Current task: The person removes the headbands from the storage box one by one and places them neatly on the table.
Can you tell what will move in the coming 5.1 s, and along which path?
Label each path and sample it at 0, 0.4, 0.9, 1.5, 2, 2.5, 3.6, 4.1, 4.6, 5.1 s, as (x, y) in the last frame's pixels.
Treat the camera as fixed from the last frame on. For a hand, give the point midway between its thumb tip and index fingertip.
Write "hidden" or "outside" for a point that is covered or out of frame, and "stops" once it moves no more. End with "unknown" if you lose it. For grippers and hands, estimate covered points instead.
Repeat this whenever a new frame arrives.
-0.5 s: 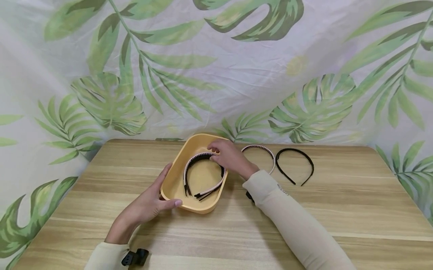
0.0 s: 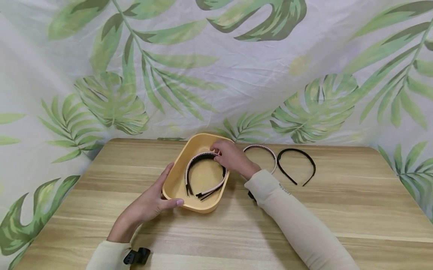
pink toothed headband with black tips: (206, 172) (206, 172) (206, 172) (206, 171) (207, 169) (207, 165) (223, 159) (237, 158) (251, 160) (264, 161)
right hand: (205, 154) (206, 155) (205, 155) (205, 152) (205, 151) (206, 147) (221, 140) (233, 139) (243, 140) (257, 140)

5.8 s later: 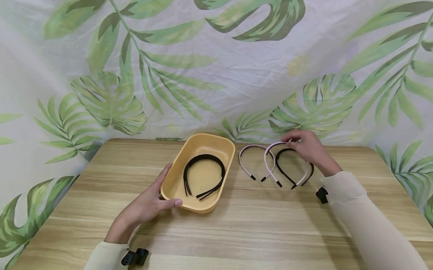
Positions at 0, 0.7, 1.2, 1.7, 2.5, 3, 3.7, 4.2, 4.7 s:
pink toothed headband with black tips: (287, 164) (308, 165) (320, 167) (327, 170) (335, 171) stops
right hand: (275, 143) (294, 145) (305, 147) (313, 150) (322, 153) (325, 154) (322, 154) (322, 154) (325, 151)

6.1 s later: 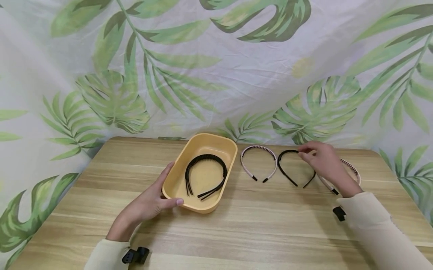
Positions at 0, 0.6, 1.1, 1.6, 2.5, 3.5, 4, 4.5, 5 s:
right hand: (288, 152) (263, 157) (248, 157) (233, 158) (215, 157) (207, 155) stops

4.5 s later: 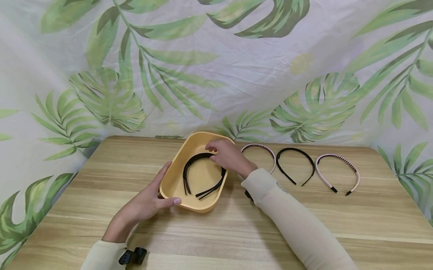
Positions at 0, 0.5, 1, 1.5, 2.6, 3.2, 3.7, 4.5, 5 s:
black toothed headband: (204, 173) (204, 173) (204, 172) (203, 169) (210, 166) (236, 172) (250, 183) (257, 198) (260, 202)
right hand: (200, 154) (202, 154) (202, 153) (201, 149) (211, 143) (234, 150) (246, 161) (249, 175) (250, 177)

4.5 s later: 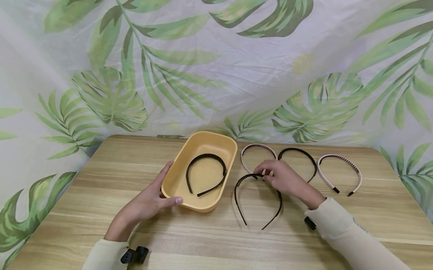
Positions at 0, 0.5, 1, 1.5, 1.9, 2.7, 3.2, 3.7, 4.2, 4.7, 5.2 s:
right hand: (251, 175) (252, 177) (252, 178) (252, 179) (251, 179) (250, 171) (242, 164) (229, 160) (216, 156) (210, 154) (204, 153)

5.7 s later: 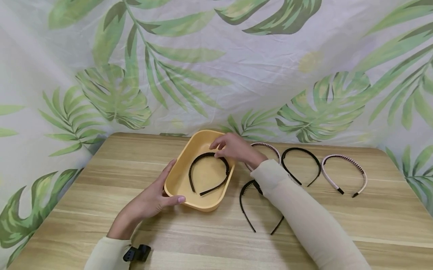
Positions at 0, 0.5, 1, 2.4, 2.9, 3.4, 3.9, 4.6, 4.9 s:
black toothed headband: (209, 172) (209, 172) (209, 172) (209, 170) (209, 169) (208, 163) (217, 161) (251, 174) (266, 180)
right hand: (205, 152) (202, 152) (202, 152) (204, 151) (203, 149) (204, 143) (213, 140) (244, 151) (258, 157)

